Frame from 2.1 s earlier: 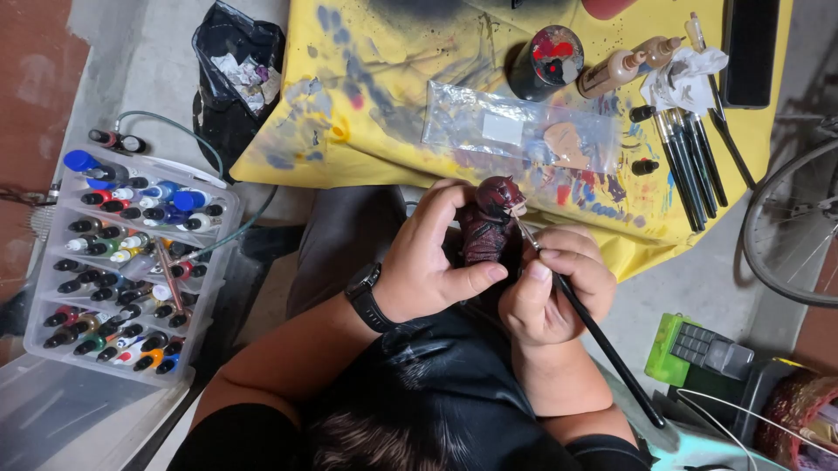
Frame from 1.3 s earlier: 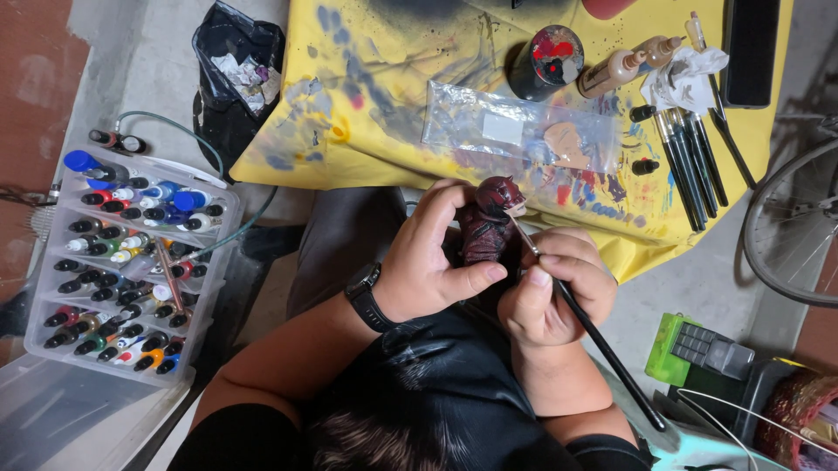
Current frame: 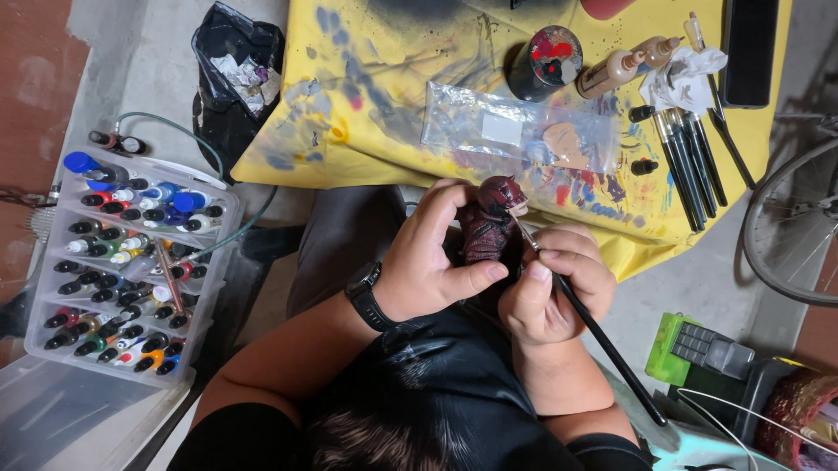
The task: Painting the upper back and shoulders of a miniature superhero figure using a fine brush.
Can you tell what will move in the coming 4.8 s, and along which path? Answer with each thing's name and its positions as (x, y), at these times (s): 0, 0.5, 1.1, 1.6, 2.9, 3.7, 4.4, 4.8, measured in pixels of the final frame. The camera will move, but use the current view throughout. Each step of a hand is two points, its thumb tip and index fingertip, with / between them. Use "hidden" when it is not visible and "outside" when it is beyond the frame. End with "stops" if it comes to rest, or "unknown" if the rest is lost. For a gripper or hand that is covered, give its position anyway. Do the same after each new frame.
right hand: (537, 262)/(546, 262) (537, 263)/(545, 263) (538, 264)/(546, 263) (548, 268)/(555, 267) (553, 263)/(560, 265) (544, 259)/(554, 261) (549, 266)/(557, 266) (555, 265)/(563, 264)

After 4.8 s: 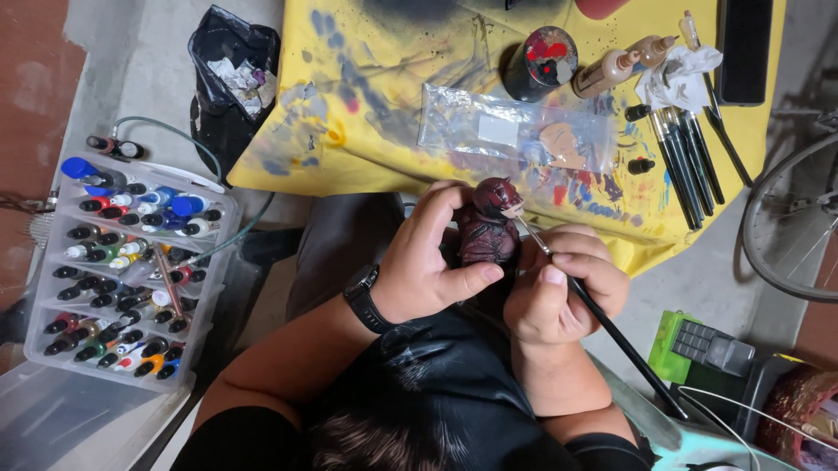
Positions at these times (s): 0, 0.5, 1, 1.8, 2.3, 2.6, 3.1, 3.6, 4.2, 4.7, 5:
dark red superhero figure: (488, 235) (463, 228) (476, 239) stops
long black fine paintbrush: (602, 318) (668, 246) (609, 219) (632, 295) (595, 308) (592, 301) stops
left hand: (499, 270)/(479, 199) (462, 226)/(458, 176) (480, 234)/(484, 191) (478, 233)/(480, 191) (497, 257)/(474, 199) stops
right hand: (552, 264)/(560, 264) (634, 204)/(633, 203) (581, 182)/(584, 180) (586, 260)/(588, 254) (557, 273)/(564, 267) (554, 262)/(559, 259) (550, 255)/(554, 253) (551, 256)/(555, 253) (546, 258)/(552, 256) (551, 259)/(555, 254) (546, 253)/(551, 252)

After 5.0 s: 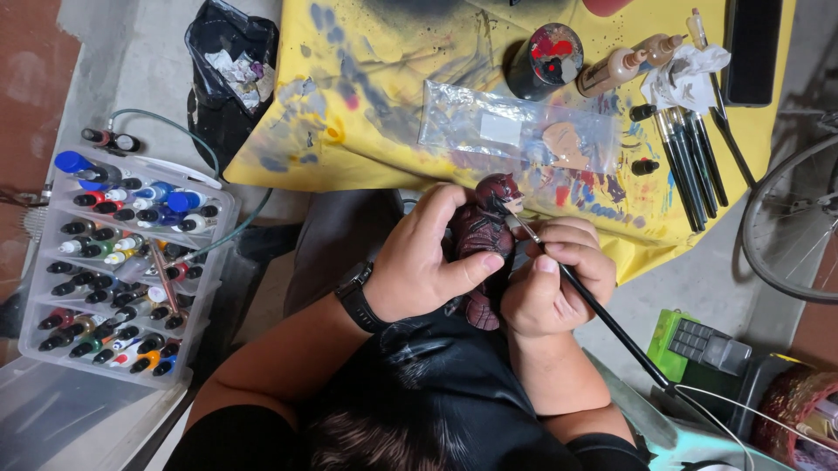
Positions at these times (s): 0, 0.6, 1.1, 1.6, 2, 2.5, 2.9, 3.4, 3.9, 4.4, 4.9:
dark red superhero figure: (483, 243) (484, 245) (484, 246) (485, 247) (485, 247) (485, 247) (469, 235) (472, 239) (478, 247) stops
long black fine paintbrush: (593, 304) (597, 302) (599, 304) (599, 300) (602, 303) (605, 299) (640, 232) (655, 261) (602, 326) (589, 323) (590, 325)
left hand: (499, 261)/(476, 202) (499, 263)/(477, 202) (498, 264)/(479, 205) (497, 262)/(476, 203) (499, 263)/(480, 206) (496, 262)/(477, 207) (464, 230)/(471, 186) (459, 235)/(482, 198) (469, 247)/(499, 217) (467, 243)/(493, 196) (468, 247)/(494, 202)
right hand: (548, 257)/(553, 255) (555, 256)/(559, 256) (559, 264)/(563, 261) (558, 258)/(562, 255) (567, 265)/(569, 263) (568, 261)/(572, 260) (604, 188)/(606, 193) (608, 210)/(610, 214) (554, 290)/(558, 285) (542, 284)/(549, 280) (543, 283)/(548, 278)

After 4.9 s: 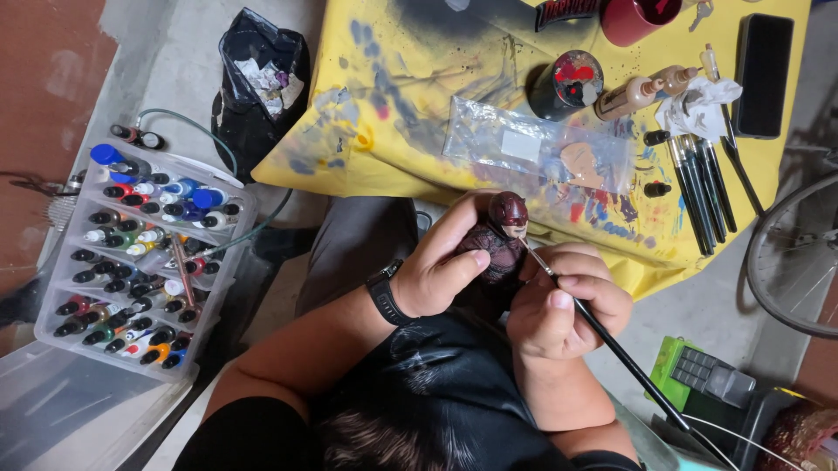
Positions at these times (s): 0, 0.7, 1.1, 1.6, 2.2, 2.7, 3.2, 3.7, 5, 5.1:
dark red superhero figure: (495, 255) (495, 256) (495, 257) (494, 258) (494, 261) (494, 262) (494, 260) (498, 245) (529, 240) (528, 241)
long black fine paintbrush: (604, 334) (606, 336) (606, 333) (609, 329) (618, 319) (605, 333) (623, 337) (645, 241) (602, 367) (602, 368)
left hand: (488, 253)/(515, 211) (486, 251)/(516, 212) (485, 253)/(514, 216) (486, 255)/(515, 219) (486, 257)/(516, 214) (486, 256)/(515, 216) (481, 258)/(509, 208) (464, 259)/(487, 183) (504, 297)/(530, 198) (503, 300)/(530, 198)
right hand: (560, 291)/(563, 287) (564, 295)/(567, 291) (561, 290)/(564, 286) (565, 291)/(570, 288) (574, 287)/(576, 283) (559, 295)/(563, 291) (580, 301)/(584, 295) (622, 205)/(620, 202) (555, 319)/(567, 319) (554, 319)/(565, 319)

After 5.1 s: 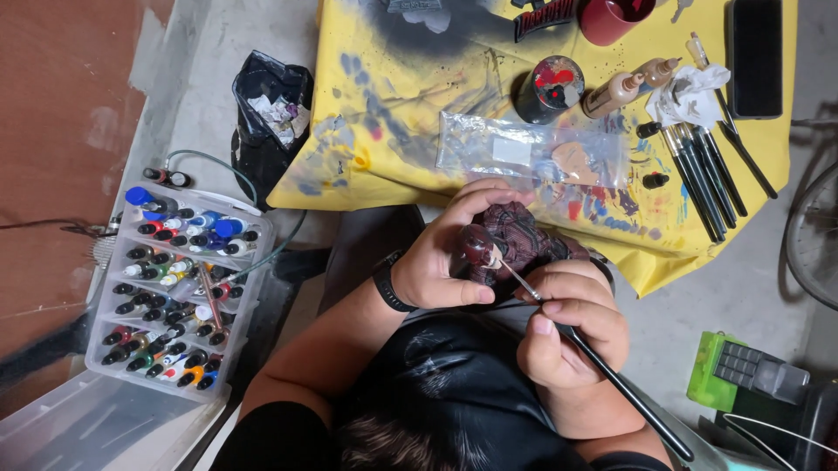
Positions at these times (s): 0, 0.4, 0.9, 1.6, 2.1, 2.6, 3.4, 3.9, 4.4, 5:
dark red superhero figure: (516, 241) (517, 242) (517, 241) (514, 246) (516, 246) (516, 246) (495, 250) (484, 246) (490, 249) (480, 243)
long black fine paintbrush: (594, 358) (594, 359) (592, 363) (598, 365) (603, 362) (607, 362) (680, 252) (643, 244) (619, 329) (556, 325)
left hand: (497, 299)/(513, 200) (496, 299)/(514, 200) (498, 298)/(515, 200) (496, 299)/(515, 207) (497, 303)/(518, 208) (498, 304)/(519, 210) (462, 280)/(501, 187) (437, 242)/(505, 187) (445, 248)/(523, 197) (444, 247)/(516, 189)
right hand: (545, 314)/(557, 313) (541, 315)/(556, 312) (542, 320)/(557, 318) (539, 321)/(553, 316) (550, 320)/(559, 317) (545, 318)/(556, 314) (647, 214)/(641, 216) (614, 209)/(615, 205) (584, 308)/(589, 299) (515, 291)/(530, 281)

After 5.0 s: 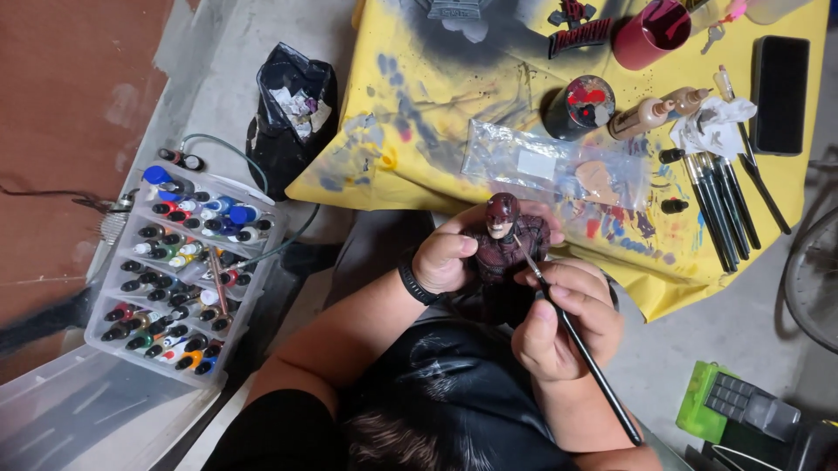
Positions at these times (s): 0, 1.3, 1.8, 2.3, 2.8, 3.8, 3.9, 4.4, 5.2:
long black fine paintbrush: (577, 340) (554, 329) (555, 329) (558, 332) stops
right hand: (538, 303)/(553, 295) (524, 295)/(535, 288) (525, 296)/(538, 290) (526, 297)/(538, 290) (528, 294)/(540, 288) (534, 301)/(550, 296) (533, 300)/(549, 295) (528, 296)/(543, 291) (533, 303)/(547, 298)

